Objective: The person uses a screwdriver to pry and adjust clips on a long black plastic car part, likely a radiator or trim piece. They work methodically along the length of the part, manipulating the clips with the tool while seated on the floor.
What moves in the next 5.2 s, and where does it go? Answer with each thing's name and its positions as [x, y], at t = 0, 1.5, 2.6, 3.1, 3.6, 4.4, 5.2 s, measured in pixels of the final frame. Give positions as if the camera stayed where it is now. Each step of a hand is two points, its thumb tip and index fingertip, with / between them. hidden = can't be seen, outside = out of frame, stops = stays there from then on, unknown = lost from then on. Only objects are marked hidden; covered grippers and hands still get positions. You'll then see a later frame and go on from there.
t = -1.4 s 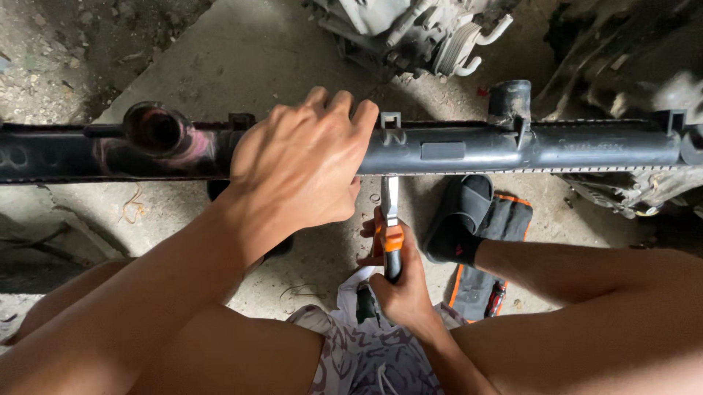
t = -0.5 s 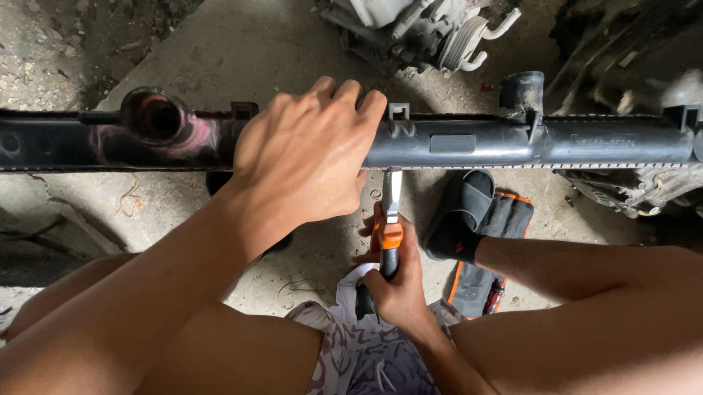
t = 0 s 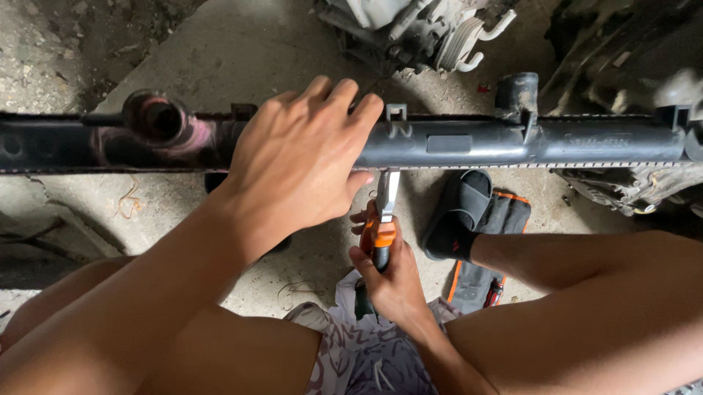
black car radiator: [327, 144] [331, 145] [333, 152] [334, 150] [328, 145] [293, 155] [270, 136]
orange-handled pliers: [383, 229] [383, 231] [391, 248] [393, 241] [383, 235] [353, 241] [339, 223]
left hand: [363, 182]/[362, 104] [380, 203]/[351, 115] [390, 211]/[351, 137] [365, 182]/[351, 120] [354, 175]/[346, 112] [329, 182]/[314, 129] [310, 166]/[288, 122]
right hand: [355, 251]/[366, 209] [359, 282]/[365, 220] [369, 318]/[370, 270] [372, 301]/[372, 236] [360, 297]/[363, 231] [340, 292]/[349, 238] [325, 268]/[334, 250]

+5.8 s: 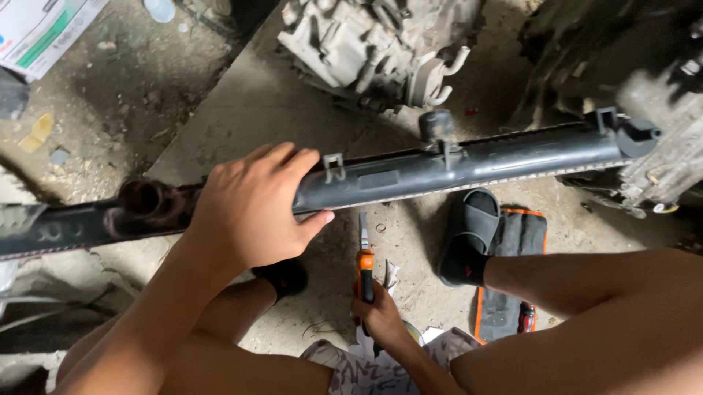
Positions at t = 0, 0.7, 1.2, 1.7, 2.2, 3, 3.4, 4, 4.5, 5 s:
black car radiator: [291, 195] [294, 191] [301, 191] [314, 187] [320, 186] [317, 185] [314, 181] [324, 182] [325, 180] [319, 180]
orange-handled pliers: [365, 259] [363, 262] [379, 294] [409, 194] [395, 177] [366, 164] [361, 161] [355, 147] [353, 145] [446, 202]
left hand: [326, 219]/[308, 160] [322, 216]/[302, 135] [307, 213]/[301, 161] [314, 196]/[320, 140] [326, 212]/[311, 141] [307, 213]/[294, 141] [310, 210]/[285, 144] [290, 183]/[297, 141] [296, 191]/[298, 151] [316, 208]/[298, 142]
right hand: [345, 297]/[346, 283] [347, 302]/[347, 285] [369, 351]/[367, 292] [410, 265]/[378, 225] [405, 233]/[382, 215] [371, 237]/[412, 170] [365, 233]/[405, 161] [368, 221]/[399, 150] [365, 219]/[395, 145] [431, 296]/[440, 219]

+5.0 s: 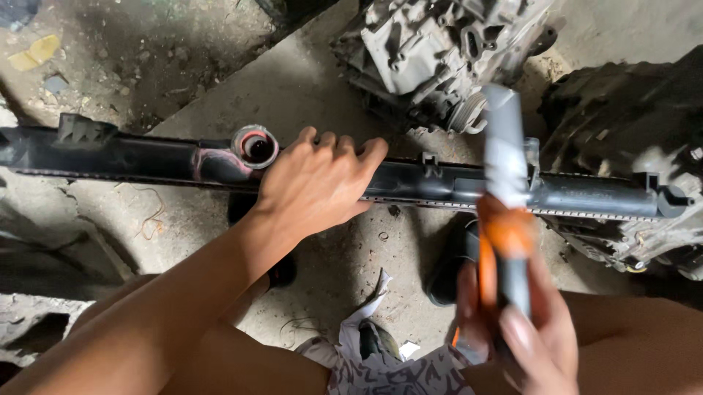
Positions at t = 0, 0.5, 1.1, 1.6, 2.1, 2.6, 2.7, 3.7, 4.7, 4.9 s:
orange-handled pliers: [506, 225] [388, 296] [402, 272] [399, 272] [391, 269] [395, 269] [395, 270] [396, 277] [394, 271] [387, 271]
left hand: [362, 205]/[366, 140] [373, 210]/[385, 141] [361, 203]/[372, 150] stops
right hand: [482, 305]/[491, 238] [389, 333]/[386, 298] [381, 306]/[384, 287] [376, 302]/[386, 268] [365, 307]/[375, 252] [361, 309]/[371, 261] [360, 319]/[374, 257] [375, 339]/[378, 292] [372, 324]/[382, 251] [369, 325]/[379, 251]

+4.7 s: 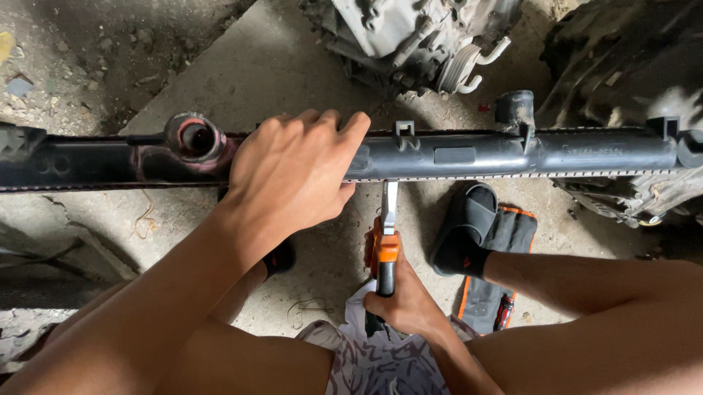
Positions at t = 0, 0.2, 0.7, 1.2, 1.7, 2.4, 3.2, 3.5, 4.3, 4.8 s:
black car radiator: [348, 159] [347, 159] [348, 160] [350, 162] [350, 167] [342, 159] [332, 141] [332, 141] [332, 138] [330, 144]
orange-handled pliers: [388, 246] [381, 247] [382, 246] [385, 246] [391, 261] [383, 249] [379, 264] [388, 315] [371, 255] [365, 233]
left hand: [339, 183]/[352, 116] [339, 184]/[351, 117] [340, 185]/[351, 117] [344, 185]/[353, 119] [348, 185]/[357, 123] [349, 194]/[341, 118] [390, 309]/[354, 237] [426, 342]/[409, 294] [383, 297]/[366, 236] [380, 277]/[389, 249]
right hand: [369, 302]/[374, 226] [366, 303]/[371, 227] [361, 297]/[360, 228] [362, 294]/[360, 244] [371, 332]/[369, 278] [372, 304]/[368, 256] [372, 320]/[378, 271] [414, 319]/[403, 286] [430, 95]/[447, 95] [429, 106]/[453, 113]

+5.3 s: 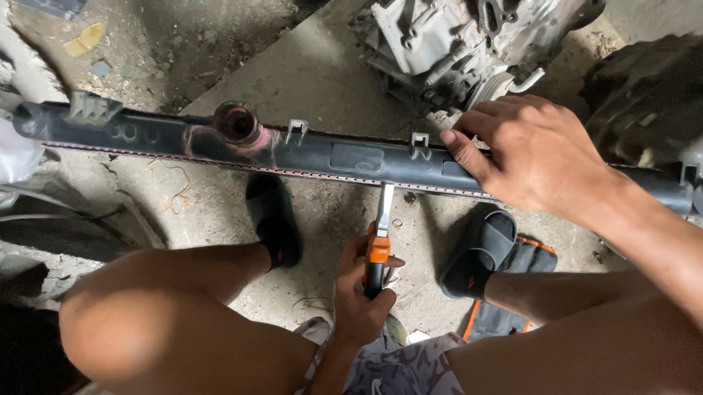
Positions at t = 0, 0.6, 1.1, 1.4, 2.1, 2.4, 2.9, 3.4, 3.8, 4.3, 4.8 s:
orange-handled pliers: [379, 247] [377, 246] [371, 253] [372, 255] [376, 259] [368, 253] [365, 251] [364, 252] [362, 250] [370, 251] [382, 270]
left hand: [383, 291]/[398, 264] [386, 279]/[376, 234] [385, 288]/[376, 235] [385, 297]/[382, 258] [389, 296]/[381, 239] [381, 288]/[373, 234] [374, 283]/[366, 233] [376, 278]/[371, 225] [368, 284]/[366, 230] [383, 291]/[377, 249] [401, 311]/[396, 259]
right hand: [450, 140]/[474, 147] [447, 145]/[473, 150] [445, 146]/[466, 162] [445, 148]/[470, 168] [448, 153]/[466, 161] [450, 154]/[469, 161] [451, 158]/[474, 167] [449, 162]/[476, 177] [447, 152]/[468, 163] [450, 151]/[460, 150] [455, 149]/[464, 144]

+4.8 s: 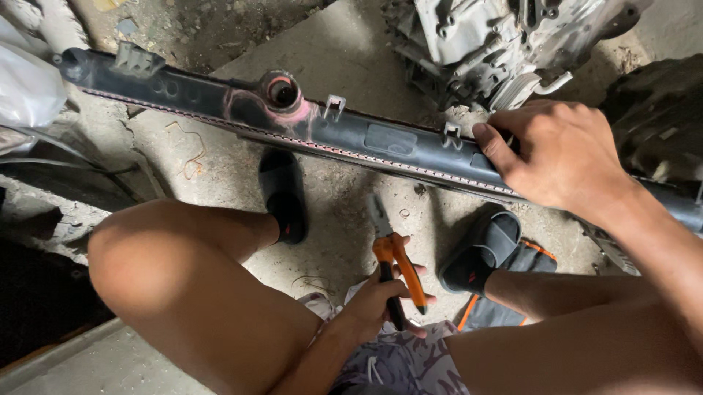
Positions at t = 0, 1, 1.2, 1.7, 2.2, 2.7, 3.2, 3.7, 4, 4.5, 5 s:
black car radiator: [390, 144] [387, 146] [385, 146] [383, 145] [382, 146] [381, 146] [371, 150] [367, 141] [376, 140] stops
orange-handled pliers: [391, 251] [375, 228] [375, 225] [374, 225] [372, 229] [371, 231] [358, 235] [360, 227] [373, 223] stops
left hand: [407, 291]/[405, 243] [384, 260]/[370, 206] [380, 258]/[370, 203] [379, 255]/[377, 208] [378, 265]/[373, 226] [372, 263]/[377, 238] [355, 269]/[358, 264] [368, 276]/[370, 255] [397, 274]/[385, 234] [384, 263]/[376, 217] [373, 252]/[375, 206]
right hand: [484, 134]/[491, 134] [483, 140]/[491, 138] [481, 140]/[491, 142] [482, 141]/[493, 146] [478, 138]/[489, 142] [478, 139]/[493, 153] [468, 143]/[481, 154] [466, 135]/[482, 157] [472, 133]/[480, 141] [478, 143]/[488, 151] [478, 144]/[487, 153]

